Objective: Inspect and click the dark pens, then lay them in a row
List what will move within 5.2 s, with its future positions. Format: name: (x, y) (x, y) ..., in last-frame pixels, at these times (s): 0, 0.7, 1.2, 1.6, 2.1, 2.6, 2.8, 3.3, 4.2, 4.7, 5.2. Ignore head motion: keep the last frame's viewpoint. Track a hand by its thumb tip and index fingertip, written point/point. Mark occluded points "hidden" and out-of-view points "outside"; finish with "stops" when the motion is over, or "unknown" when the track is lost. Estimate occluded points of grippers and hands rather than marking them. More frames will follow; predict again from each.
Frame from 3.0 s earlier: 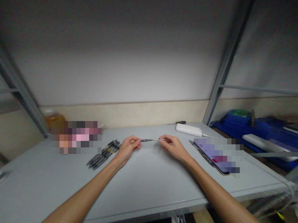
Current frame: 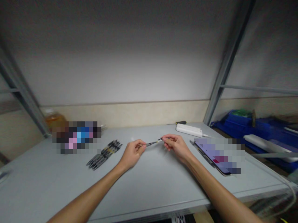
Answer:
dark click pen: (154, 142) (161, 147) (169, 142) (168, 142) (169, 141) (169, 141) (169, 141) (170, 142) (173, 148) (181, 153) (181, 153)
dark click pen: (202, 154) (202, 154) (202, 154) (202, 154) (202, 154) (202, 154) (202, 154) (202, 154) (202, 154) (194, 145) (187, 137)
left hand: (147, 147)/(147, 148) (152, 154)/(153, 152) (149, 153)/(149, 153) (149, 153)/(148, 155) (149, 152)/(148, 156) stops
right hand: (162, 139)/(162, 139) (168, 129)/(167, 130) (169, 120)/(173, 127) (169, 119)/(173, 127) (171, 116)/(173, 126) (169, 118)/(173, 127) (170, 118)/(173, 127) (168, 121)/(172, 128) (167, 141)/(163, 135) (186, 140)/(182, 139) (189, 138)/(188, 139)

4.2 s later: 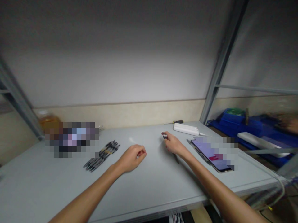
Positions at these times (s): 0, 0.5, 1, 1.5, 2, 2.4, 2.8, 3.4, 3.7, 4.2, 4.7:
dark click pen: (170, 147) (178, 152) (178, 152) (178, 152) (174, 149) (170, 147) (184, 145) (189, 149) (194, 153) stops
dark click pen: (198, 152) (190, 143) (183, 135) (177, 128) (149, 141) (144, 138) (145, 140) (146, 141) (150, 145) (147, 149) (144, 152)
left hand: (146, 153)/(145, 157) (146, 154)/(145, 157) (145, 154)/(145, 157) (145, 153)/(145, 156) (145, 148)/(146, 139) (140, 144)/(138, 149) (141, 143)/(139, 150) (142, 144)/(141, 150) (143, 147)/(143, 152) (144, 153)/(146, 151) (139, 151)/(141, 153)
right hand: (165, 140)/(161, 135) (183, 139)/(179, 138) (186, 137)/(184, 138) (179, 133)/(173, 131) (164, 132)/(162, 132) (170, 145)/(170, 144) (190, 145)/(186, 145) (186, 140)/(184, 140) (157, 146)/(155, 138) (147, 150)/(151, 153) (147, 152)/(148, 154)

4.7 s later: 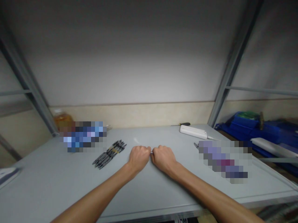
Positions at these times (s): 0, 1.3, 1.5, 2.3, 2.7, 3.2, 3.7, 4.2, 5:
dark click pen: (151, 152) (154, 150) (154, 149) (154, 142) (155, 142) (156, 139) (154, 137) (153, 137) (156, 140)
left hand: (146, 152)/(147, 154) (153, 148)/(151, 157) (152, 145)/(151, 155) (146, 138)/(145, 148) (144, 136)/(146, 146) (144, 136)/(140, 146) (140, 133)/(136, 145) (139, 133)/(134, 142) (145, 140)/(144, 143)
right hand: (154, 152)/(155, 155) (159, 148)/(158, 150) (157, 148)/(157, 149) (159, 142)/(159, 143) (161, 141)/(161, 142) (163, 140)/(161, 137) (165, 138)/(163, 135) (165, 137)/(165, 135) (162, 139)/(163, 145)

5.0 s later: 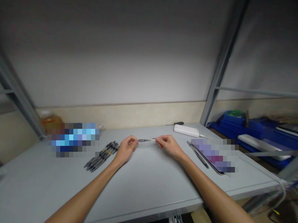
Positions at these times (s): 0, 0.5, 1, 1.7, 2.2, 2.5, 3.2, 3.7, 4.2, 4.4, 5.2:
dark click pen: (149, 140) (149, 137) (149, 137) (149, 140) (150, 141) (151, 140) (150, 140) (152, 138) (166, 139) stops
left hand: (138, 140)/(137, 144) (139, 140)/(136, 140) (138, 140)/(136, 140) (138, 140)/(136, 142) (140, 144)/(139, 144) (141, 144)/(141, 144) (141, 141)/(138, 143) (145, 145)/(143, 146) (147, 149)/(145, 150) (146, 149)/(144, 153) (145, 151)/(144, 156)
right hand: (155, 138)/(156, 145) (156, 138)/(155, 135) (156, 137)/(155, 136) (155, 139)/(156, 143) (158, 137)/(162, 143) (159, 136)/(162, 143) (157, 135)/(158, 142) (159, 132)/(159, 137) (167, 119)/(167, 129) (164, 120)/(167, 128) (163, 118)/(166, 127)

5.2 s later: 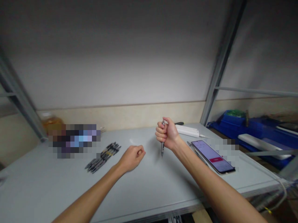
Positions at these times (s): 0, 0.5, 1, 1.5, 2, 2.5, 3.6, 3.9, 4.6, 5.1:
dark click pen: (163, 140) (163, 140) (164, 141) (177, 145) (188, 155) (190, 156) (194, 160) stops
dark click pen: hidden hidden hidden hidden hidden hidden (117, 149) (121, 144) (145, 142) (146, 144)
left hand: (145, 152)/(144, 157) (145, 152)/(144, 158) (145, 153)/(144, 158) (144, 153)/(144, 158) (144, 153)/(143, 158) (139, 150)/(138, 153) (114, 148)/(117, 143) (116, 147)/(122, 143) (141, 147)/(142, 145) (141, 146)/(139, 146)
right hand: (162, 118)/(166, 128) (162, 119)/(166, 128) (162, 120)/(164, 127) (173, 142)/(173, 144) (185, 146)/(186, 144) (188, 146)/(189, 149) (150, 147)/(148, 148) (147, 150)/(146, 150) (150, 141)/(150, 146) (151, 145)/(152, 151)

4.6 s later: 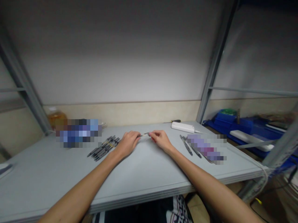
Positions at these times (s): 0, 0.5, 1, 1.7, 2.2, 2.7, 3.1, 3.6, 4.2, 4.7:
dark click pen: (144, 134) (145, 135) (146, 141) (150, 139) (150, 137) (149, 136) (148, 137) (150, 134) stops
left hand: (141, 138)/(142, 136) (141, 137)/(138, 138) (142, 142)/(139, 145) (141, 139)/(140, 146) (140, 135)/(138, 144) (139, 135)/(137, 141) (138, 132)/(135, 143) (140, 137)/(139, 136) (136, 131)/(134, 140) (136, 131)/(133, 139)
right hand: (149, 133)/(149, 138) (150, 135)/(151, 141) (151, 141)/(153, 146) (155, 141)/(153, 140) (157, 135)/(157, 137) (157, 136)/(157, 135) (156, 138)/(156, 137) (159, 134)/(158, 131) (159, 133)/(160, 130) (160, 132)/(160, 130)

